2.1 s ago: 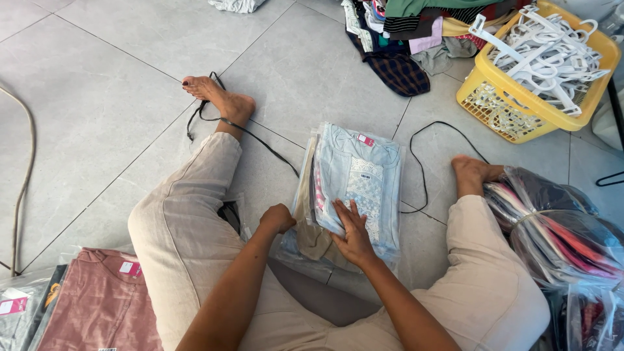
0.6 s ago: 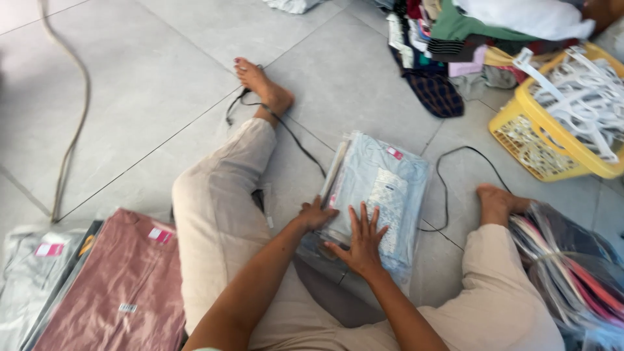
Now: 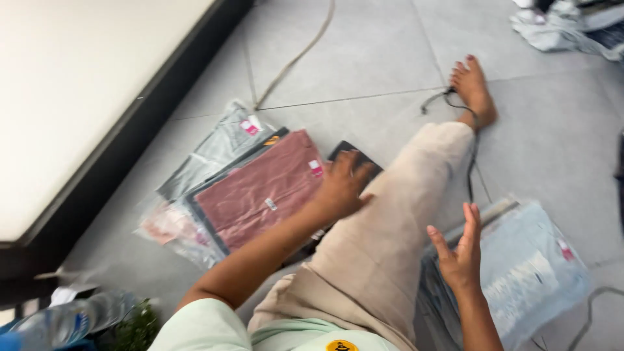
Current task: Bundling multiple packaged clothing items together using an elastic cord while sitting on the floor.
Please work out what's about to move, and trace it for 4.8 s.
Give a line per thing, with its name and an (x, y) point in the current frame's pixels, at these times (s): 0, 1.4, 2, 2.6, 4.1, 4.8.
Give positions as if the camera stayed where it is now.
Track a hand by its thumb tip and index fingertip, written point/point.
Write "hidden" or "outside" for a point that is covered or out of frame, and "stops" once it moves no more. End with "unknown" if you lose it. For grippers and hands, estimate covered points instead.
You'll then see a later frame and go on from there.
bagged dusty rose shirt: (261, 193) (555, 225) outside outside (537, 294) (533, 294)
left hand: (371, 197)/(369, 164) (511, 208)/(555, 201) outside (535, 313)/(513, 315) (502, 295)/(520, 272) (487, 295)/(502, 277)
right hand: (432, 232)/(464, 206) (445, 294)/(468, 263) outside outside/(568, 340) (512, 332)/(536, 318) (509, 329)/(533, 319)

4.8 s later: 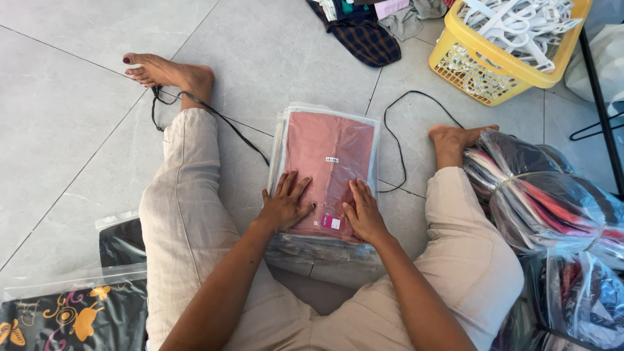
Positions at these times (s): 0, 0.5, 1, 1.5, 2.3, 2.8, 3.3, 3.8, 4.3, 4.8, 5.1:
bagged black butterfly-print shirt: (76, 318) (76, 318) (76, 318) outside outside (324, 172) (336, 211) (349, 181) (354, 195) (333, 174) (334, 175)
left hand: (311, 205)/(309, 180) (312, 207)/(295, 178) (191, 227)/(185, 230) (35, 335)/(7, 332) (93, 260)/(86, 240) (316, 168)/(336, 148) (377, 202)/(387, 185) (306, 176)/(292, 153) (305, 170)/(313, 180) (292, 174)/(284, 164) (296, 188)/(288, 168)
right hand: (345, 206)/(349, 182) (347, 209)/(353, 184) (290, 216)/(284, 213) outside/(134, 339) (179, 322)/(159, 293) (320, 260)/(313, 231) (377, 207)/(383, 168) (392, 173)/(392, 171) (379, 179)/(379, 166) (385, 183)/(388, 183) (371, 200)/(376, 198)

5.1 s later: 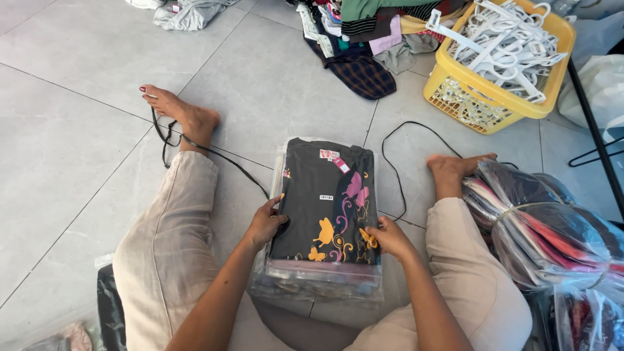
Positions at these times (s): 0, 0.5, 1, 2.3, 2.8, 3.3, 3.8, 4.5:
bagged plain black garment: (109, 307) (109, 307) (109, 307) (109, 307) (109, 307) (109, 307) (109, 307) (148, 307)
left hand: (288, 220)/(280, 199) (285, 218)/(275, 196) (315, 224)/(293, 199) (304, 216)/(276, 203) (313, 248)/(300, 218) (313, 259)/(303, 228) (137, 316)/(131, 303) (149, 333)/(144, 324)
right hand: (365, 230)/(370, 227) (366, 226)/(380, 204) (349, 220)/(363, 205) (346, 219)/(362, 202) (335, 230)/(347, 203) (328, 226)/(335, 200) (157, 313)/(143, 291) outside

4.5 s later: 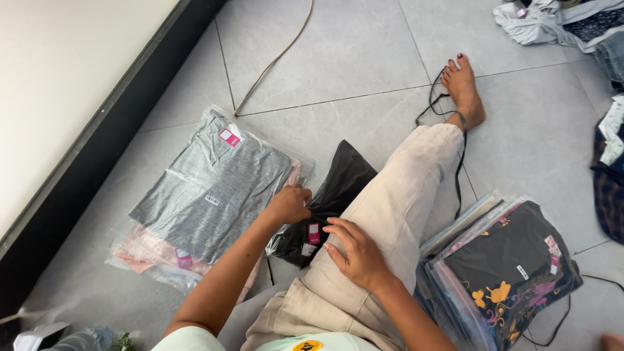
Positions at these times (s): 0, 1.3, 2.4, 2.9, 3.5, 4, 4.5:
bagged plain black garment: (327, 200) (413, 249) (523, 287) (525, 294) (518, 292) (536, 300) (522, 290)
left hand: (306, 212)/(305, 203) (391, 223)/(404, 188) (471, 283)/(462, 247) (444, 287)/(466, 252) (450, 284)/(460, 250) (490, 285)/(500, 244) (475, 314)/(483, 270)
right hand: (326, 247)/(324, 231) (400, 295)/(410, 272) (499, 350)/(529, 345) outside outside/(519, 349) (538, 344)/(573, 348) (495, 315)/(526, 310)

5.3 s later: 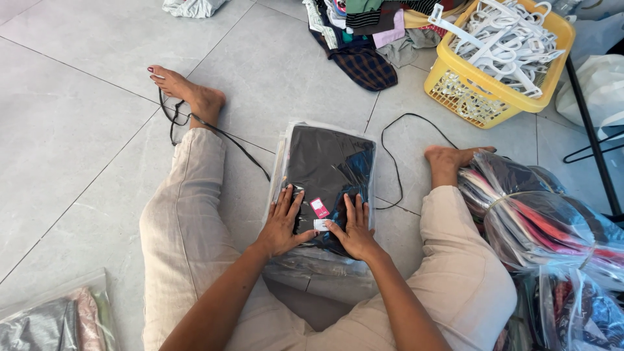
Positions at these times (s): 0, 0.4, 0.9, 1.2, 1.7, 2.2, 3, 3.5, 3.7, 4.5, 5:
bagged heather grey shirt: (41, 330) (41, 330) (41, 330) (41, 330) outside outside (141, 298) (210, 265) (261, 259) (348, 178) (329, 180)
left hand: (317, 233)/(302, 192) (315, 233)/(301, 195) (310, 240)/(299, 203) (239, 220)/(237, 216) (106, 338)/(34, 342) (87, 329)/(73, 315) (210, 296)/(172, 259) (161, 257)/(157, 249) (208, 247)/(210, 221) (284, 198)/(287, 200) (271, 195)/(274, 199)
right hand: (326, 220)/(346, 194) (329, 222)/(347, 196) (332, 224)/(351, 195) (280, 234)/(279, 208) (126, 344)/(121, 337) (144, 317)/(143, 308) (215, 257)/(204, 255) (275, 232)/(265, 231) (324, 214)/(320, 208) (381, 201)/(375, 197) (343, 251)/(345, 220)

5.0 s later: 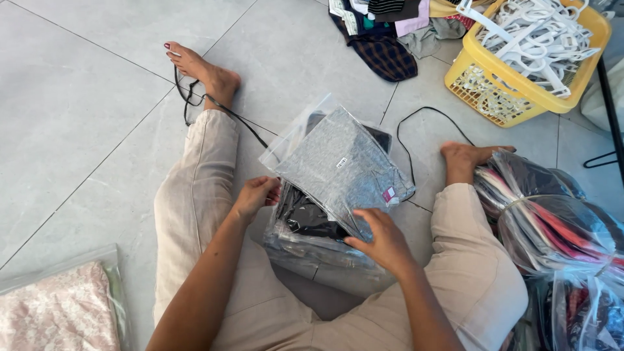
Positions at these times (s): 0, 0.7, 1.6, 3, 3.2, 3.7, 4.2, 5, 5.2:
bagged pale pink patterned garment: (57, 312) (57, 312) (57, 312) (57, 312) (57, 312) outside (77, 339) (165, 265) (177, 265)
left hand: (278, 182)/(280, 186) (304, 201)/(306, 206) (290, 197)/(291, 176) (324, 224)/(316, 186) (319, 221)/(309, 184) (126, 300)/(75, 287) (107, 309)/(84, 297) (171, 296)/(153, 263) (136, 280)/(158, 261)
right hand: (348, 244)/(353, 212) (338, 237)/(339, 238) (339, 215)/(359, 188) (342, 219)/(361, 194) (339, 218)/(354, 192) (258, 249)/(251, 214) (160, 328)/(148, 305) (167, 279)/(154, 295) (170, 276)/(156, 283)

